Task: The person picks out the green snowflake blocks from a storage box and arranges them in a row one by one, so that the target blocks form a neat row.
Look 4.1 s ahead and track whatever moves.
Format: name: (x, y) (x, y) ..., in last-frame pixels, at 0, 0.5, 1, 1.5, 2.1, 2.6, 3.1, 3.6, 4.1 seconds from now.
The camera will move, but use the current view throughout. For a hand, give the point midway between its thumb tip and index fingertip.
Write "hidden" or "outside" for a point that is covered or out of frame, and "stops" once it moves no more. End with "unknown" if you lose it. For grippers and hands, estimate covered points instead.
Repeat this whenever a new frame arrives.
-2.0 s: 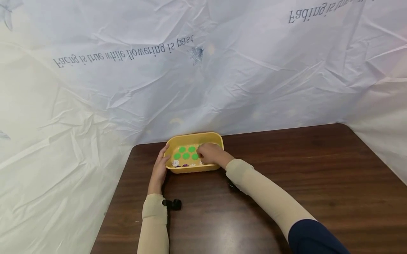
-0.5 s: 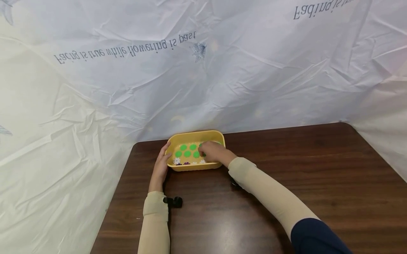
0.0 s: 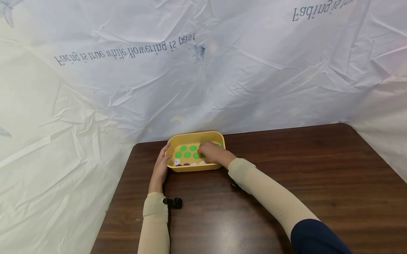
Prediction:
green snowflake block: hidden hidden hidden hidden hidden (210, 145) (221, 141) (234, 134) (238, 142)
right hand: (202, 161) (203, 162) (201, 161) (202, 161) (203, 157) (209, 150) (218, 144) (232, 139) (237, 148)

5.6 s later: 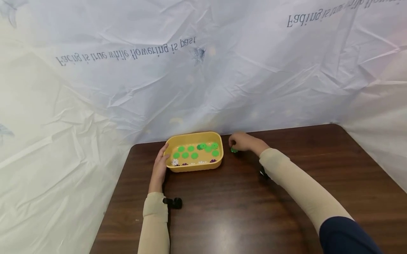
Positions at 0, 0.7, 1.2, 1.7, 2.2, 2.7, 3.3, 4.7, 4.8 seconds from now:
green snowflake block: (216, 153) (216, 153) hidden hidden hidden hidden (206, 153) (229, 147) (231, 147)
right hand: (232, 148) (211, 144) (211, 150) (211, 154) (212, 158) (210, 156) (209, 159) (229, 153) (231, 153)

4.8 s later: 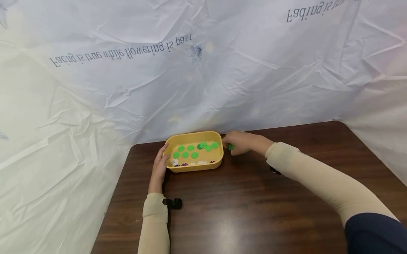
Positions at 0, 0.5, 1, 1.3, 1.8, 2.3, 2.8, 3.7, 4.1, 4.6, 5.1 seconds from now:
green snowflake block: (231, 147) (238, 147) (244, 142) (241, 145) stops
right hand: (231, 152) (239, 152) (244, 147) (241, 149) (241, 150) (240, 148) (220, 139) (205, 151) (205, 150) (207, 150) (203, 150)

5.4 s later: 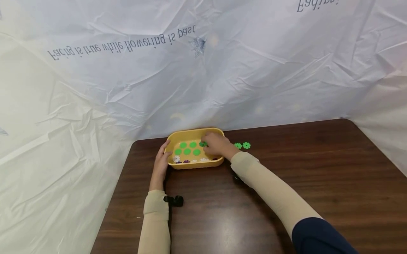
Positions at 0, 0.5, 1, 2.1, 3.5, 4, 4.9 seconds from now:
green snowflake block: hidden (206, 142) (212, 143) (248, 142) hidden (256, 145) (256, 145)
right hand: (205, 148) (201, 146) (209, 145) (246, 144) (223, 138) (212, 151) (206, 152)

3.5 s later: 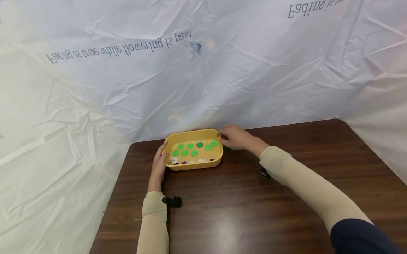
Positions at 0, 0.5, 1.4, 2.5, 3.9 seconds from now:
green snowflake block: (208, 147) (207, 148) (206, 149) (208, 144) (260, 143)
right hand: (219, 139) (209, 152) (204, 153) (205, 146) (258, 146)

